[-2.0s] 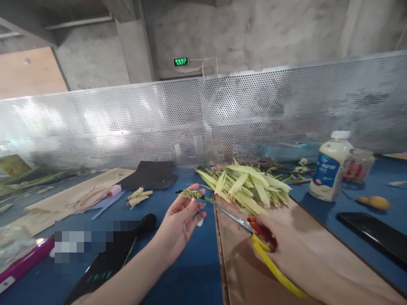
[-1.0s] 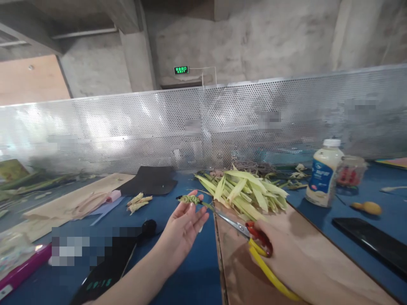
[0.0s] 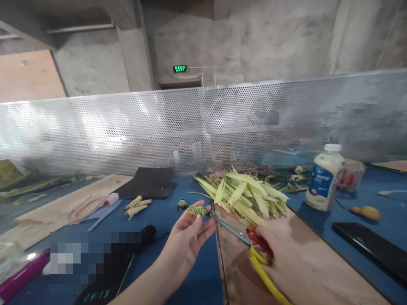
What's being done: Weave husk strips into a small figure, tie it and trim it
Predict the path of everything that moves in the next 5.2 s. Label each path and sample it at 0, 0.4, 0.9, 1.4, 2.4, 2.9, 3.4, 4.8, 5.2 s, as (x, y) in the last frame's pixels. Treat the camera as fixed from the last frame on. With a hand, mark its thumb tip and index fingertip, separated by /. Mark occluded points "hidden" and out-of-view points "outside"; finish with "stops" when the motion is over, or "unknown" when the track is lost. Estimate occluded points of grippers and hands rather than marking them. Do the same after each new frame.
left hand: (203, 215)/(201, 203) (201, 214)/(199, 203) (199, 211)/(196, 200) (201, 212)/(200, 200) (203, 212)/(205, 208) (203, 213)/(205, 211) (205, 215)/(210, 214) (199, 211)/(204, 208) (201, 212)/(204, 206)

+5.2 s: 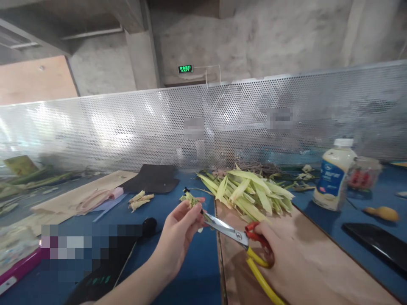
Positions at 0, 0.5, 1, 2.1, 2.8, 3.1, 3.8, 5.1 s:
small woven husk figure: (193, 202) (195, 203) (195, 203) (195, 204) (196, 205) (197, 206) (196, 206) (199, 208)
left hand: (200, 205)/(204, 200) (202, 206)/(205, 204) (202, 206)/(206, 202) (204, 208)/(208, 203) (205, 210)/(209, 216) (207, 212)/(210, 217) (205, 214)/(210, 209) (205, 214)/(213, 210)

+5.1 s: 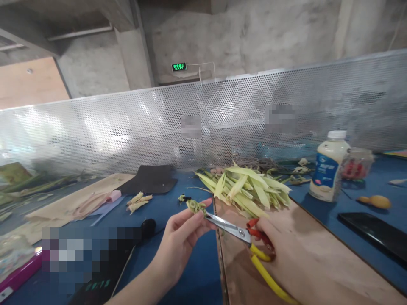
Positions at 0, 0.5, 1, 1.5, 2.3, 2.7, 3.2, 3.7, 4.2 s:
red and yellow scissors: (249, 238) (249, 237) (249, 237) (253, 227) (250, 228) stops
left hand: (203, 213)/(210, 208) (204, 212)/(210, 213) (202, 210)/(210, 203) (201, 208)/(205, 196) (199, 205)/(201, 203) (202, 206)/(201, 205) (202, 209)/(200, 203) (204, 211)/(201, 205) (203, 212)/(200, 207)
right hand: (258, 241)/(254, 240) (255, 241)/(250, 236) (259, 251)/(255, 240) (255, 236)/(254, 227) (258, 237)/(258, 230) (256, 241)/(254, 230) (256, 238)/(254, 227) stops

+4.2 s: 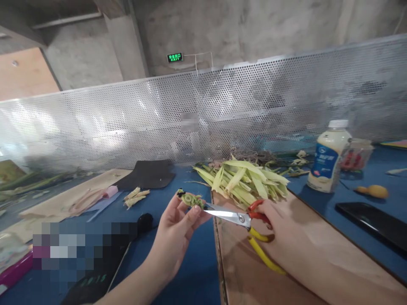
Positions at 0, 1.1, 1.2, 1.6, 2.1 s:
left hand: (200, 206)/(197, 200) (201, 206)/(199, 206) (201, 206)/(198, 208) (194, 199)/(190, 200) (191, 196)/(185, 199)
right hand: (254, 227)/(254, 219) (255, 226)/(254, 219) (255, 225)/(254, 219) (254, 223)/(255, 213) (258, 217)/(253, 207)

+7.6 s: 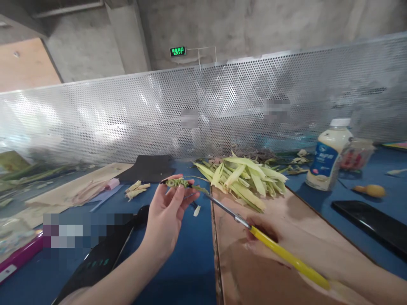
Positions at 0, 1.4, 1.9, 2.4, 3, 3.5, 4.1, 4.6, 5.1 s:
small woven husk figure: (179, 183) (179, 185) (181, 185) (181, 186) (181, 187) (180, 187) (177, 185) (181, 188) (185, 190)
left hand: (183, 185)/(181, 179) (183, 186)/(182, 182) (185, 190)/(184, 182) (185, 189)/(184, 181) (186, 190)/(185, 182) (185, 189)/(185, 181) (181, 188)/(181, 181) (185, 190)/(185, 184) (191, 192)/(191, 188)

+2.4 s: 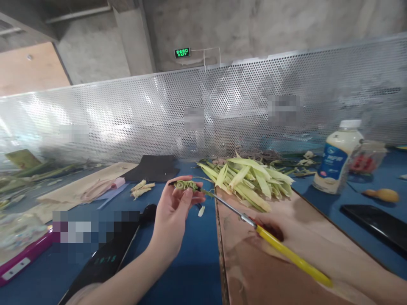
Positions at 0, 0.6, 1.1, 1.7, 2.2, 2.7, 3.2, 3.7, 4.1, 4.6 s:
small woven husk figure: (187, 186) (187, 187) (187, 187) (183, 184) (187, 188) (191, 190) stops
red and yellow scissors: (257, 228) (257, 228) (258, 228) (259, 226) (259, 225) (259, 227) (258, 226) (259, 224) (257, 223) (258, 218)
left hand: (191, 189)/(191, 181) (193, 190)/(191, 182) (191, 189)/(191, 181) (187, 187)/(187, 181) (192, 189)/(191, 184) (197, 192)/(197, 188) (197, 191)/(196, 193) (197, 191)/(196, 192) (199, 194)/(198, 192) (198, 194)/(198, 192)
right hand: (257, 237)/(245, 236) (254, 239)/(253, 240) (259, 242)/(259, 247) (254, 240)/(260, 240) (257, 242)/(262, 239) (253, 239)/(250, 238) (259, 231)/(262, 234) (262, 223)/(275, 233) (262, 226)/(265, 230) (264, 221)/(263, 224)

